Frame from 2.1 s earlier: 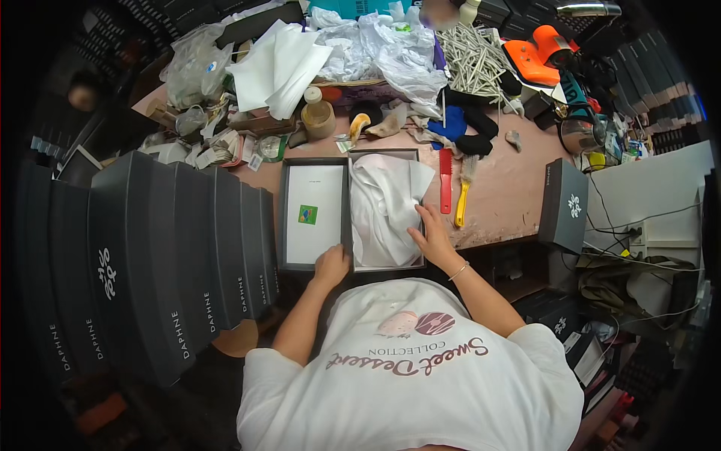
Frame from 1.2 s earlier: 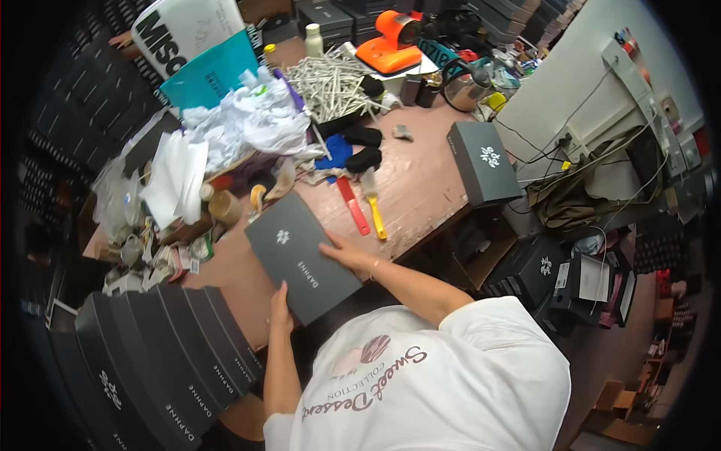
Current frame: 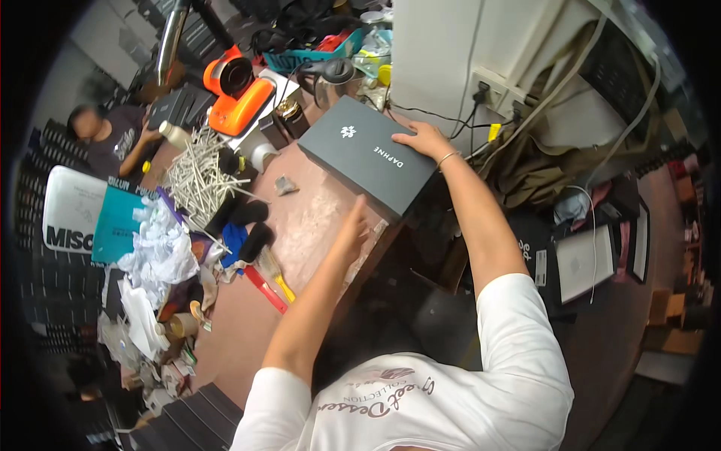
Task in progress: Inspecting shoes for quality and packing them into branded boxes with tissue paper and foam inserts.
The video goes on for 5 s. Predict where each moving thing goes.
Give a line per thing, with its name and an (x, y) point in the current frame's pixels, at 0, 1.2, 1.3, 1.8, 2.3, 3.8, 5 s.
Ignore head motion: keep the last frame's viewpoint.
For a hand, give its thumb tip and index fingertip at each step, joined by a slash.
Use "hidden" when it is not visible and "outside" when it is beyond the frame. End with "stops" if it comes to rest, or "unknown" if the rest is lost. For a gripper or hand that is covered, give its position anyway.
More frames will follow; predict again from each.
dark grey shoebox base packed with white tissue: (363, 163) (354, 176) stops
dark grey shoebox lid with large white logo: hidden (163, 440) (167, 427) (212, 355) (227, 343) (222, 386) (222, 386)
dark grey shoebox base with barcode label: hidden (177, 440) (179, 427) (230, 360) (237, 344) (242, 345) (219, 349)
beige pointed high-heel shoe with bow: hidden hidden hidden hidden hidden (236, 342) (240, 368)
thin white wrapping sheet: hidden hidden hidden hidden hidden (214, 382) (184, 360)
left hand: (360, 201)/(356, 207) outside outside/(164, 438) (205, 383)/(208, 369) (233, 366)/(242, 361) (230, 361)/(226, 352) (215, 368)/(226, 351)
right hand: (396, 137)/(411, 124) (160, 427)/(163, 416) (162, 408)/(168, 398) (218, 332)/(229, 341) (234, 323)/(240, 317) (284, 372)/(280, 366) (227, 360)/(217, 348)

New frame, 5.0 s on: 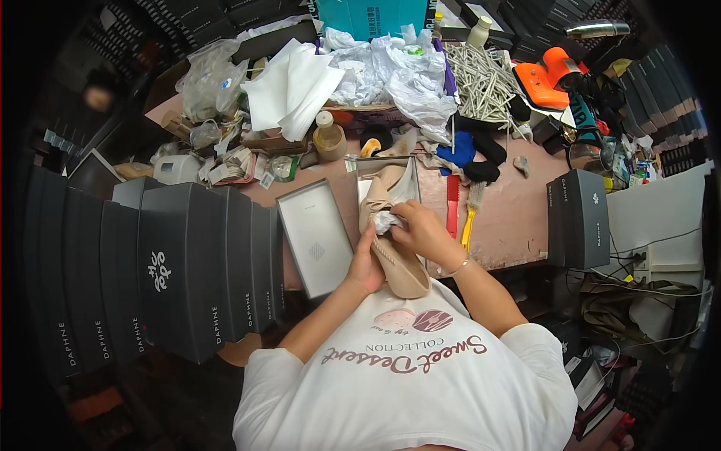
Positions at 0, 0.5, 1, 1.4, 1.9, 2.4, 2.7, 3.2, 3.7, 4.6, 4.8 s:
beige pointed high-heel shoe with bow: (392, 245) (381, 235) (380, 237) (328, 214) (309, 207) (309, 207) (309, 207) (309, 207) (309, 207) (309, 207) (313, 211)
beige pointed high-heel shoe with bow: (389, 179) (389, 179) (377, 189) (371, 194) (357, 144) (373, 229) (367, 227) (384, 230) (388, 228) (379, 225) (376, 229)
crumpled white paper wad: hidden hidden hidden hidden (370, 154) (368, 216) (426, 198) (421, 210) (388, 230) (377, 207) (375, 213)
left hand: (368, 221)/(392, 218) (379, 225)/(383, 213) (372, 233)/(381, 225) (319, 227)/(299, 214) (402, 250)/(394, 244) (342, 210)/(371, 204) (336, 211)/(368, 207) (354, 215)/(368, 211) (357, 211)/(380, 207) (333, 221)/(310, 206) (320, 229)/(306, 218)
right hand: (395, 228)/(398, 208) (377, 220)/(378, 204) (374, 220)/(372, 175) (387, 193)/(369, 176) (391, 141)/(395, 138) (369, 222)/(365, 200) (433, 192)/(428, 184) (429, 203)/(423, 199) (395, 245)/(393, 222) (378, 213)/(386, 192) (379, 220)/(386, 197)

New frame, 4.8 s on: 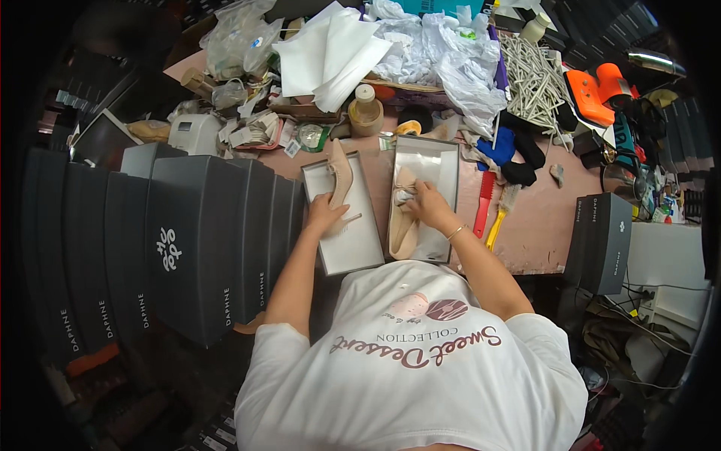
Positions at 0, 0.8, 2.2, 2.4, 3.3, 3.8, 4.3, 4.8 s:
beige pointed high-heel shoe with bow: (339, 186) (395, 222) (391, 251) (383, 246) (378, 248) (373, 251) (375, 248) (363, 247)
beige pointed high-heel shoe with bow: (403, 215) (450, 223) (403, 196) stops
small yellow-stained cleaning rag: (408, 129) (408, 129) (408, 129) (408, 129) (408, 141) (409, 208) (413, 203) (363, 88)
left hand: (343, 205)/(329, 191) (382, 260)/(398, 242) (374, 209)/(399, 208) (373, 205)/(395, 207) (364, 208)/(393, 206) (364, 199)/(393, 196) (368, 204)/(396, 201) (350, 212)/(376, 207)
right hand: (408, 205)/(418, 181) (432, 238)/(412, 244) (399, 233)/(395, 189) (442, 200)/(448, 183) (421, 139)/(402, 135) (423, 202)/(412, 196) (412, 208)/(402, 202) (370, 99)/(360, 82)

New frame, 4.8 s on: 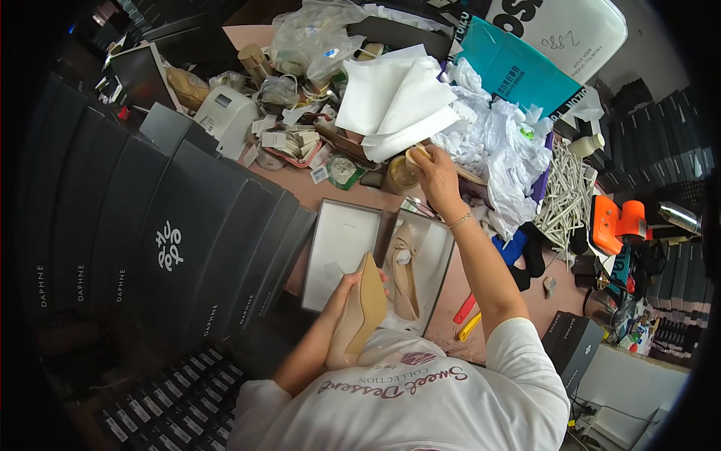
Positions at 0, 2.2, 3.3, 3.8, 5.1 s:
beige pointed high-heel shoe with bow: (360, 312) (366, 309) (372, 324) (369, 316) (366, 318)
left hand: (357, 271)/(381, 273) (368, 273)/(381, 255) (392, 285)/(407, 271) (389, 282)/(406, 272) (382, 279)/(405, 273)
right hand: (417, 167)/(416, 147) (430, 179)/(429, 162) (395, 322)/(401, 318) (389, 323)/(396, 319) (382, 318)/(391, 314)

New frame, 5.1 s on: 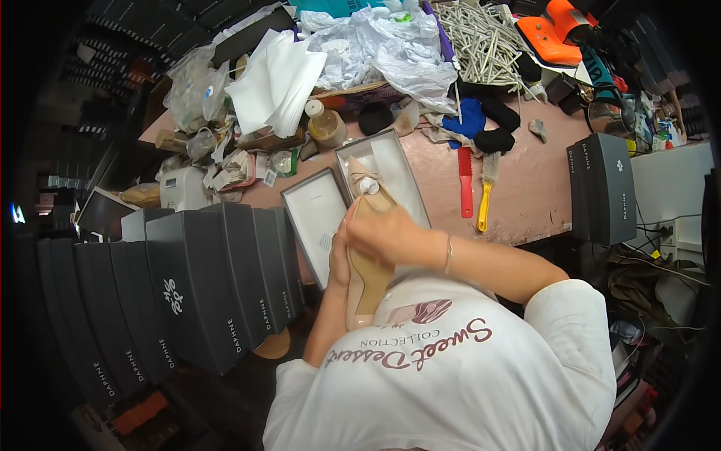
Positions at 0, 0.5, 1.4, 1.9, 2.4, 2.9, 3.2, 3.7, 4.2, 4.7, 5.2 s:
beige pointed high-heel shoe with bow: (366, 263) (367, 264) (364, 259) (368, 266) (370, 263) (370, 262) (365, 261) (320, 221) stops
beige pointed high-heel shoe with bow: (372, 194) (372, 194) (372, 194) (372, 194) (372, 194) (372, 194) (372, 194) (375, 193) (349, 221) (372, 252) (374, 256)
small yellow-stained cleaning rag: hidden hidden (379, 254) hidden hidden hidden hidden hidden (398, 260) (367, 193) hidden
left hand: (342, 218)/(365, 201) (341, 217)/(362, 198) (348, 220)/(373, 198) (343, 217)/(366, 199) (335, 217)/(363, 197) (348, 217)/(371, 196) (344, 219)/(367, 197) (301, 186)/(279, 172) (313, 185)/(349, 160) (344, 210)/(369, 187) (348, 214)/(373, 194)
right hand: (356, 250)/(363, 242) (358, 247)/(360, 239) (388, 277)/(391, 271) (367, 248)/(372, 243) (363, 246)/(363, 236) (384, 253)/(387, 247) (369, 250)/(373, 244) (389, 222)/(394, 217) (390, 243)/(381, 244) (366, 211)/(376, 208) (354, 217)/(367, 211)

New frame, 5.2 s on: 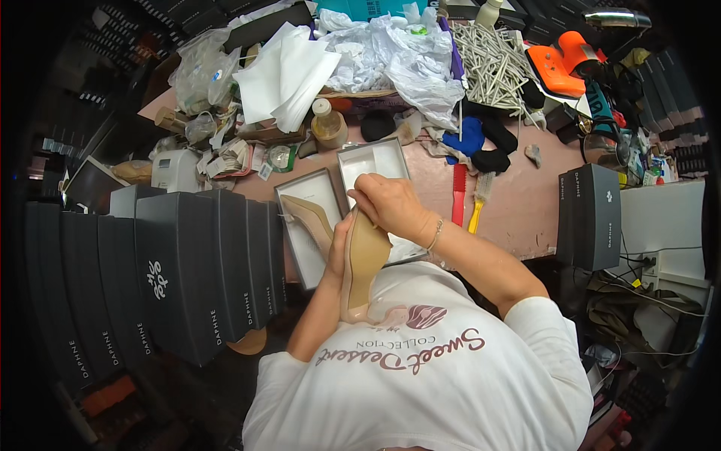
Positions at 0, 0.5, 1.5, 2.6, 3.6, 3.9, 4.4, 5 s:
beige pointed high-heel shoe with bow: (313, 225) (313, 225) (313, 225) (317, 225) (343, 224) (342, 221) (325, 223) (299, 235)
beige pointed high-heel shoe with bow: (364, 260) (363, 262) (357, 261) (383, 201) (398, 215) (384, 214) (420, 202) (456, 193)
thin white wrapping sheet: (390, 165) (390, 165) (390, 165) (390, 165) (390, 165) (390, 165) (390, 165) (386, 219)
left hand: (343, 217)/(368, 200) (346, 215)/(382, 206) (343, 204)/(379, 198) (328, 238)/(325, 232) (344, 267)/(353, 248) (338, 241)/(348, 226) (326, 242)/(331, 234) (379, 256)/(386, 238)
right hand: (350, 220)/(364, 215) (359, 240)/(364, 234) (343, 213)/(353, 212) (393, 220)/(382, 203) (410, 251)/(392, 235) (402, 226)/(382, 215) (428, 222)/(422, 204) (398, 245)/(395, 239)

